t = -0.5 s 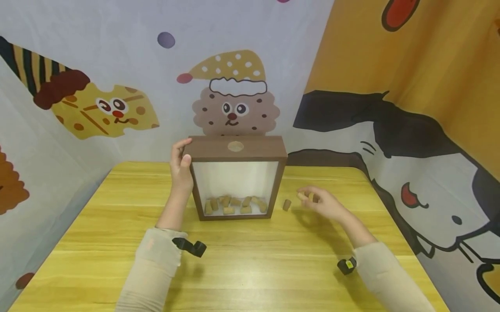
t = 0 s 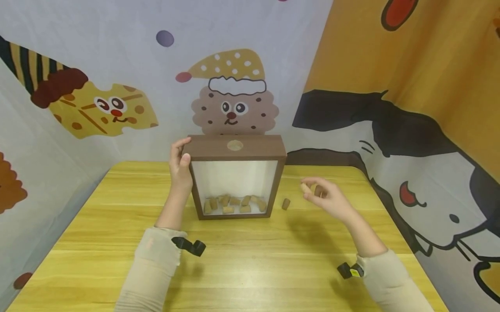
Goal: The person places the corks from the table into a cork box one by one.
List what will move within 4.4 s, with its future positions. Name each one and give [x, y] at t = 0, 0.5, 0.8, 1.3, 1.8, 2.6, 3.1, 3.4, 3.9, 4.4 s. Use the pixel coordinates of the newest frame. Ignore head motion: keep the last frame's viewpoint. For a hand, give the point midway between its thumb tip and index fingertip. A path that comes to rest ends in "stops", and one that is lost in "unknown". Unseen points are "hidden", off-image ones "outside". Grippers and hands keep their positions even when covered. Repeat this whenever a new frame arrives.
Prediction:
light tan cork: [305, 188] [301, 179] [293, 171] [270, 156] [249, 137] hidden hidden hidden hidden hidden
right hand: [305, 189] [302, 180] [293, 172] [270, 156] [249, 137] [236, 134] [255, 145] [274, 169] [291, 198] [293, 204]

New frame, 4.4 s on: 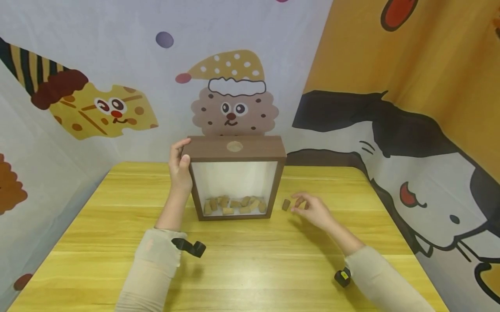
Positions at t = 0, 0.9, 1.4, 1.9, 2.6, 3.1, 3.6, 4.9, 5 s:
brown cork: [286, 205] [286, 204] [290, 200] [294, 190] [291, 174] [271, 148] [247, 137] [235, 136] [234, 137]
right hand: [293, 204] [287, 205] [290, 202] [295, 192] [292, 175] [270, 150] [247, 137] [235, 137] [234, 137]

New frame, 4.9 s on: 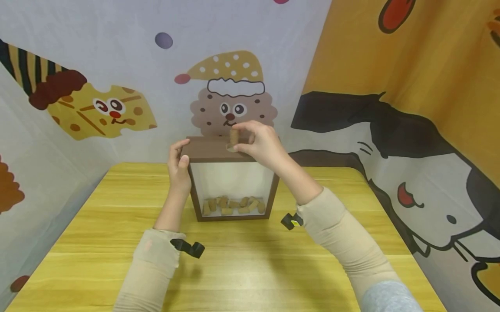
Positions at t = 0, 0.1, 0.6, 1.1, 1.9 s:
right hand: [234, 137] [234, 138] [236, 140] [238, 143] [243, 142]

